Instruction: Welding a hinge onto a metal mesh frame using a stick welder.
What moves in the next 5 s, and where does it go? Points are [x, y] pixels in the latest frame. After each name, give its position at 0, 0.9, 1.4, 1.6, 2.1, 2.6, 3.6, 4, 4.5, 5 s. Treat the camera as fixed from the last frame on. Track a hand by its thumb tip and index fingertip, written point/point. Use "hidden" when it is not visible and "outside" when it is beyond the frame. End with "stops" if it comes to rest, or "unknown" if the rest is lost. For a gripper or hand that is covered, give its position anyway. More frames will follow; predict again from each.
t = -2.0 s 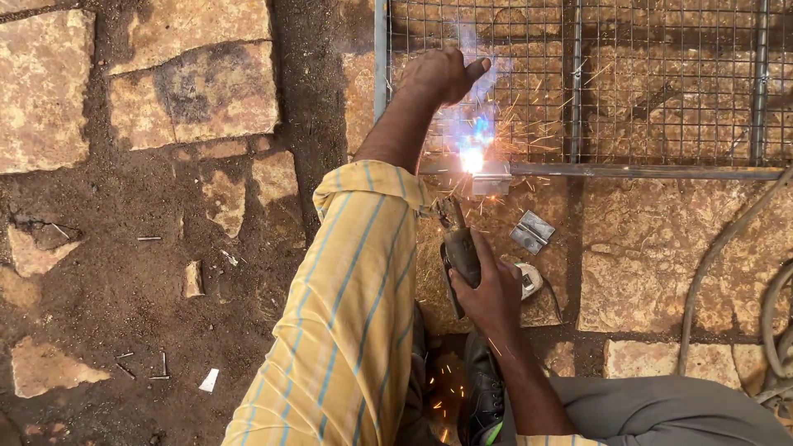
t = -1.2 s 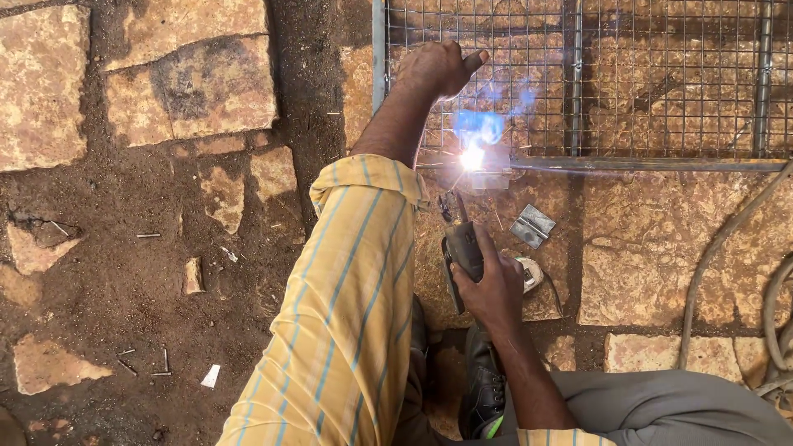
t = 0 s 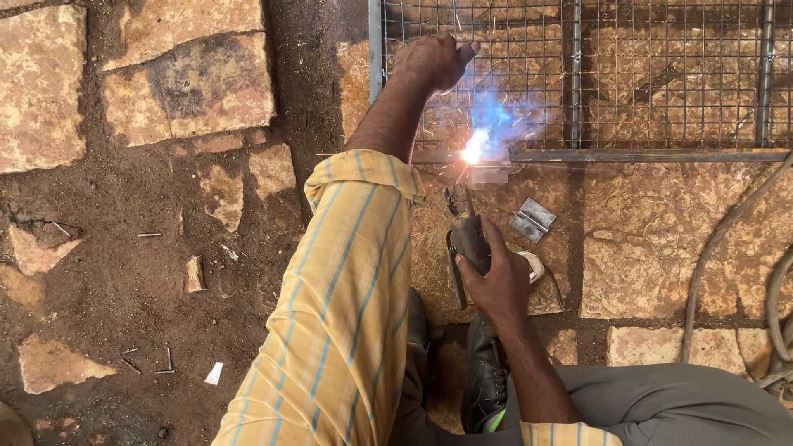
welding electrode holder: [467, 238] [523, 227] [792, 199] [714, 245] [707, 256] [678, 260] [648, 230] [640, 229] [631, 229] [630, 226]
left hand: [477, 43]/[447, 45] [471, 27]/[439, 39] [470, 13]/outside outside unknown
right hand: [459, 262]/[485, 215] [500, 243]/[539, 201] outside/[773, 220] [723, 230]/[702, 228] [655, 230]/[681, 202] [624, 248]/[645, 222] [589, 236]/[625, 198] [587, 236]/[619, 200] [581, 237]/[612, 200] [581, 234]/[611, 198]

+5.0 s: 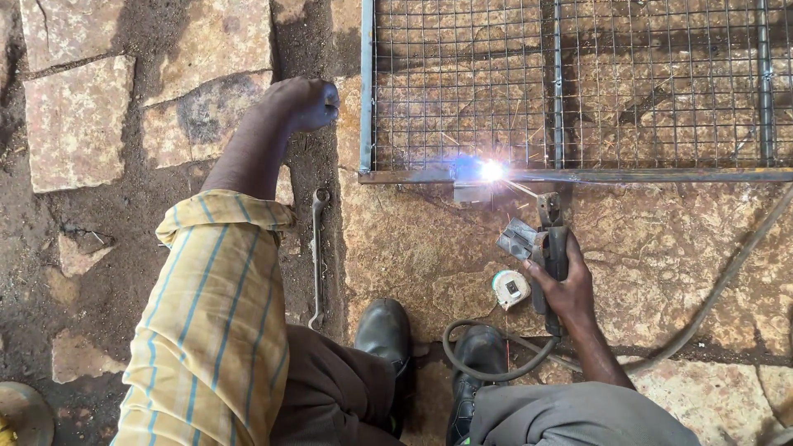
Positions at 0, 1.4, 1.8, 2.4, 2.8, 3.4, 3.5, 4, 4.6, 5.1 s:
welding electrode holder: [551, 254] [670, 405] [670, 405] [669, 394] [653, 384] [644, 371] [612, 342] [568, 307] [563, 304] [565, 301]
left hand: [334, 113]/[333, 107] outside [657, 53]/[611, 57] [381, 72]/[367, 70] [372, 88]/[354, 85] [363, 103]/[347, 100] [363, 104]/[346, 100] [356, 110]/[339, 108] stops

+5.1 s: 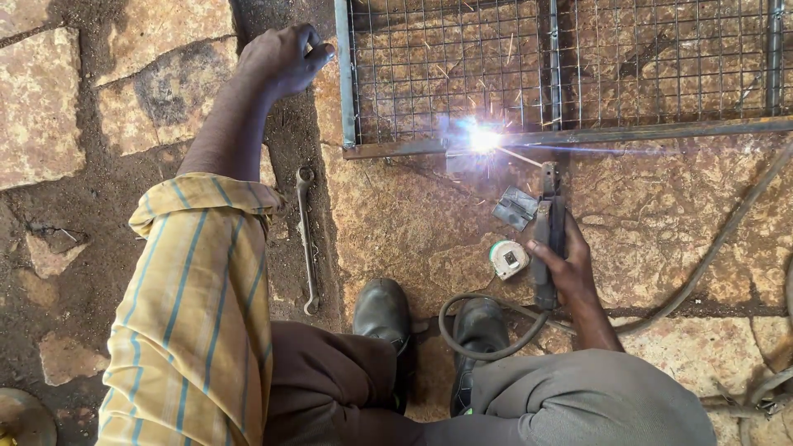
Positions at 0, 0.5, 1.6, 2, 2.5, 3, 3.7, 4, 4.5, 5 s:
welding electrode holder: [549, 228] [551, 228] [633, 245] [683, 232] [550, 251] [509, 248] [483, 241] [482, 239] [481, 233] [479, 230]
left hand: [332, 49]/[313, 48] [334, 49]/[317, 47] [340, 108]/[336, 106] [416, 168]/[405, 181] [427, 176]/[437, 183] [430, 172]/[433, 174] [432, 177]/[430, 177] [430, 176]/[425, 169] [433, 180]/[438, 183] [433, 178]/[430, 174]
right hand: [532, 246]/[549, 208] [535, 246]/[556, 204] [670, 203]/[672, 201] [654, 241]/[721, 208] [553, 268]/[598, 223] [522, 274]/[555, 224] [504, 263]/[530, 208] [506, 259]/[532, 204] [508, 257]/[531, 197] [506, 253]/[533, 197]

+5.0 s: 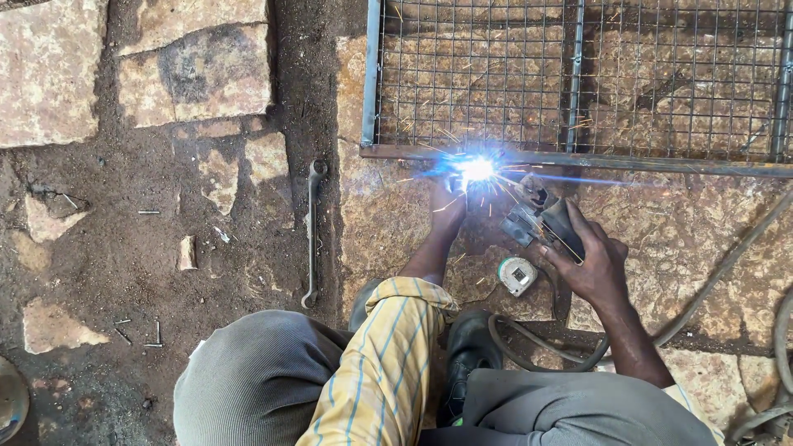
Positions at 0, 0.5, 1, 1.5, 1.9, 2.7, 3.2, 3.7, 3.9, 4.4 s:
welding electrode holder: [553, 221] [548, 216] [552, 219] [594, 215] [636, 203] outside [522, 126] [513, 119] [510, 113] [499, 113]
white and green tape measure: [517, 275] [517, 275] [517, 275] hidden hidden [258, 282] [462, 379] [431, 341] [424, 339] [420, 301]
left hand: [463, 175]/[458, 172] [460, 176]/[445, 168] [492, 233]/[489, 238] [508, 307]/[531, 300] [495, 284]/[507, 272] [335, 366]/[292, 303] outside/[428, 378] [447, 423]/[422, 353] [443, 416]/[417, 353] [442, 390]/[420, 327]
right hand: [541, 251]/[570, 198] [540, 250]/[562, 191] [541, 247]/[566, 192] [624, 203]/[588, 197] [686, 191]/[618, 188] outside [513, 133]/[526, 112] [506, 140]/[521, 104] [503, 134]/[517, 102] [496, 129]/[505, 102]

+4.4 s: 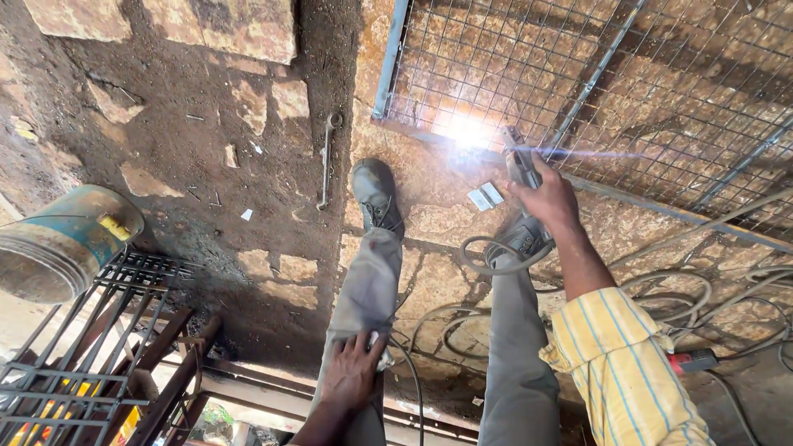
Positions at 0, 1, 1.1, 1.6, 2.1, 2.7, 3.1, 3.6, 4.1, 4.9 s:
white and green tape measure: [379, 352] [428, 227] [429, 226] [426, 224] [429, 223] [424, 226] [429, 225] [431, 222] [429, 223] [432, 229]
left hand: [383, 374]/[385, 333] [441, 229]/[427, 199] [440, 229]/[427, 200] [439, 224]/[423, 196] [440, 224]/[424, 195] [431, 231]/[422, 197] [435, 231]/[427, 197] [435, 231]/[428, 197] [419, 234]/[429, 202] [421, 233]/[429, 207]
right hand: [509, 187]/[537, 148] [508, 198]/[526, 157] [507, 197]/[525, 162] [507, 197]/[529, 156] [511, 197]/[526, 167] [513, 203]/[534, 157] stops

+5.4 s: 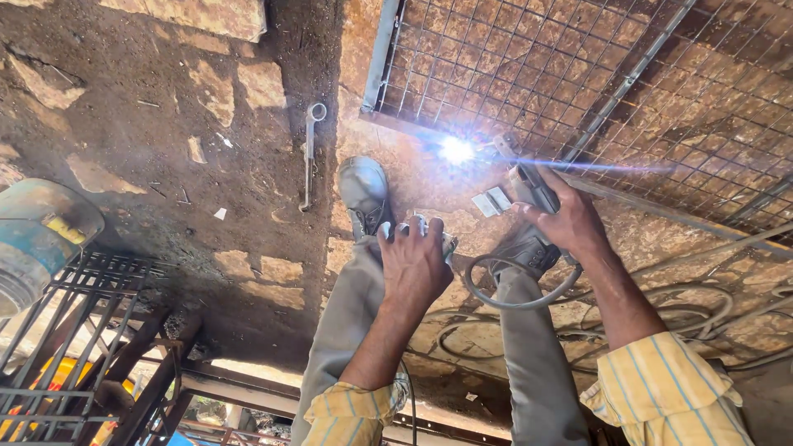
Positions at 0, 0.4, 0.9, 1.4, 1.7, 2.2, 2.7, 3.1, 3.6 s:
welding electrode holder: [532, 183] [532, 184] [533, 187] [525, 184] [525, 182] [550, 199] [550, 197] [549, 200] [543, 198]
left hand: [434, 256]/[434, 226] [443, 249]/[439, 224] [439, 249]/[438, 230] [433, 253]/[437, 231] [433, 257]/[436, 234] [422, 251]/[432, 210] stops
right hand: [517, 212]/[539, 159] [520, 212]/[538, 162] [520, 213]/[539, 164] [517, 212]/[533, 155] [516, 211]/[532, 153] [533, 226]/[559, 172] [535, 227]/[558, 172] stops

